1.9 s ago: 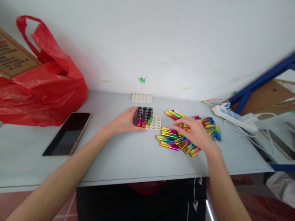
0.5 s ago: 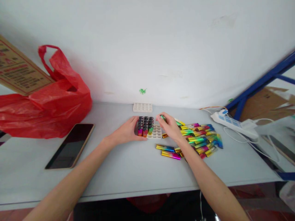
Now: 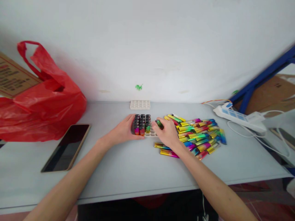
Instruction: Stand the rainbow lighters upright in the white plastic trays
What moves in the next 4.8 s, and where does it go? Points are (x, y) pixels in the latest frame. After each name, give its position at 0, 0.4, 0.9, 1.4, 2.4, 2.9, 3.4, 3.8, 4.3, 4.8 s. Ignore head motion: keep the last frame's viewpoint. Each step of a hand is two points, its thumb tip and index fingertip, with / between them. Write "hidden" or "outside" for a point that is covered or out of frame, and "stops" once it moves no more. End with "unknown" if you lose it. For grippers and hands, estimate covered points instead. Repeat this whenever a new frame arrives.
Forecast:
green and gold lighter: (159, 124) (160, 124) (154, 130) (147, 128) (145, 132) stops
blue and gold lighter: (162, 146) (162, 146) (162, 146) (162, 146) (163, 146) (169, 113) (163, 122) (163, 122) (162, 122) (156, 120)
right hand: (152, 122)/(159, 130) (152, 121)/(159, 129) (150, 125)/(153, 128) (147, 133)/(148, 133) (162, 148)/(164, 147) (166, 105)/(166, 111) (154, 118)/(164, 128) (154, 119)/(162, 128) (154, 119)/(159, 126) (153, 119)/(158, 126)

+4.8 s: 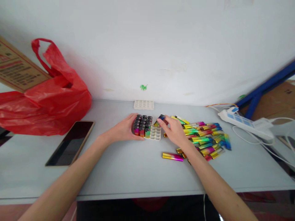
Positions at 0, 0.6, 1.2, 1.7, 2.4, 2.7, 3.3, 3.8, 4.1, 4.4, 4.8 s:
magenta and gold lighter: (173, 157) (173, 157) (173, 127) (170, 127) (167, 128) (166, 128) (163, 126) (155, 126) stops
right hand: (157, 119)/(162, 127) (163, 140)/(163, 135) (171, 132)/(172, 129) unknown

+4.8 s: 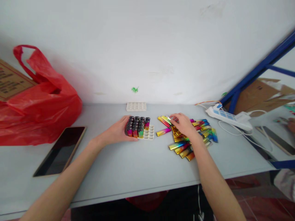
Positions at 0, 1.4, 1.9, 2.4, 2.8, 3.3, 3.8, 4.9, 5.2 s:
green and gold lighter: (169, 120) (160, 120) (159, 126) (157, 125) (154, 128) (147, 128) stops
magenta and gold lighter: (163, 131) (163, 131) (163, 131) (163, 131) (163, 131) (163, 131) (163, 131) (162, 123) (161, 125)
right hand: (171, 120)/(169, 118) (153, 118)/(159, 128) (151, 124)/(158, 132) (150, 123)/(154, 129) (150, 123)/(156, 132) (145, 129)/(148, 130) (151, 126)/(156, 132) (159, 116)/(158, 123) (152, 121)/(161, 130)

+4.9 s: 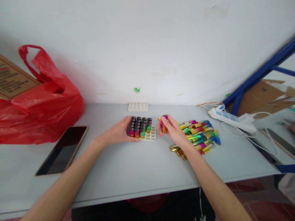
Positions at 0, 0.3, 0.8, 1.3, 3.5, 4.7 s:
magenta and gold lighter: (165, 123) (163, 125) (163, 126) (162, 125) (149, 128) (149, 128)
silver and gold lighter: (172, 120) (172, 120) (172, 120) (172, 120) hidden (163, 123)
right hand: (161, 117)/(160, 123) (154, 122)/(163, 131) (155, 124)/(163, 132) (155, 124)/(157, 127) unknown

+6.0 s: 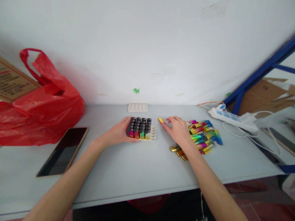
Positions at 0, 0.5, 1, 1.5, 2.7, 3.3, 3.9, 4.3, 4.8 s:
red and gold lighter: (163, 123) (164, 120) (163, 120) (166, 125) (157, 124) (153, 125) stops
blue and gold lighter: hidden hidden hidden hidden hidden hidden (220, 137) (220, 137) (217, 130)
pile of rainbow lighters: (198, 138) (198, 138) (198, 138) (198, 138) (198, 138) (198, 138) (196, 137) (191, 132) (189, 131)
right hand: (163, 123)/(165, 122) (162, 118)/(163, 119) (158, 118)/(161, 126) (159, 121)/(166, 131) (157, 122)/(159, 127) (152, 126)/(153, 127) (175, 149)/(175, 135) (168, 133)/(167, 125) (211, 127)/(209, 124)

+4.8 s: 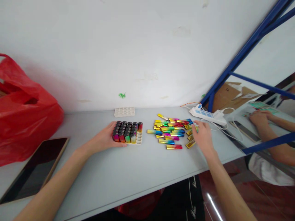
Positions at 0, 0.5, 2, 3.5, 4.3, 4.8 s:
blue and gold lighter: (196, 127) (201, 125) (152, 123) (141, 128) stops
teal and gold lighter: (191, 138) (191, 138) (191, 138) (191, 138) (191, 138) (194, 132)
right hand: (191, 125)/(191, 122) (196, 123)/(196, 123) (145, 121)/(151, 130) (139, 131)/(145, 135) (189, 127)/(193, 124) (189, 129)/(195, 128)

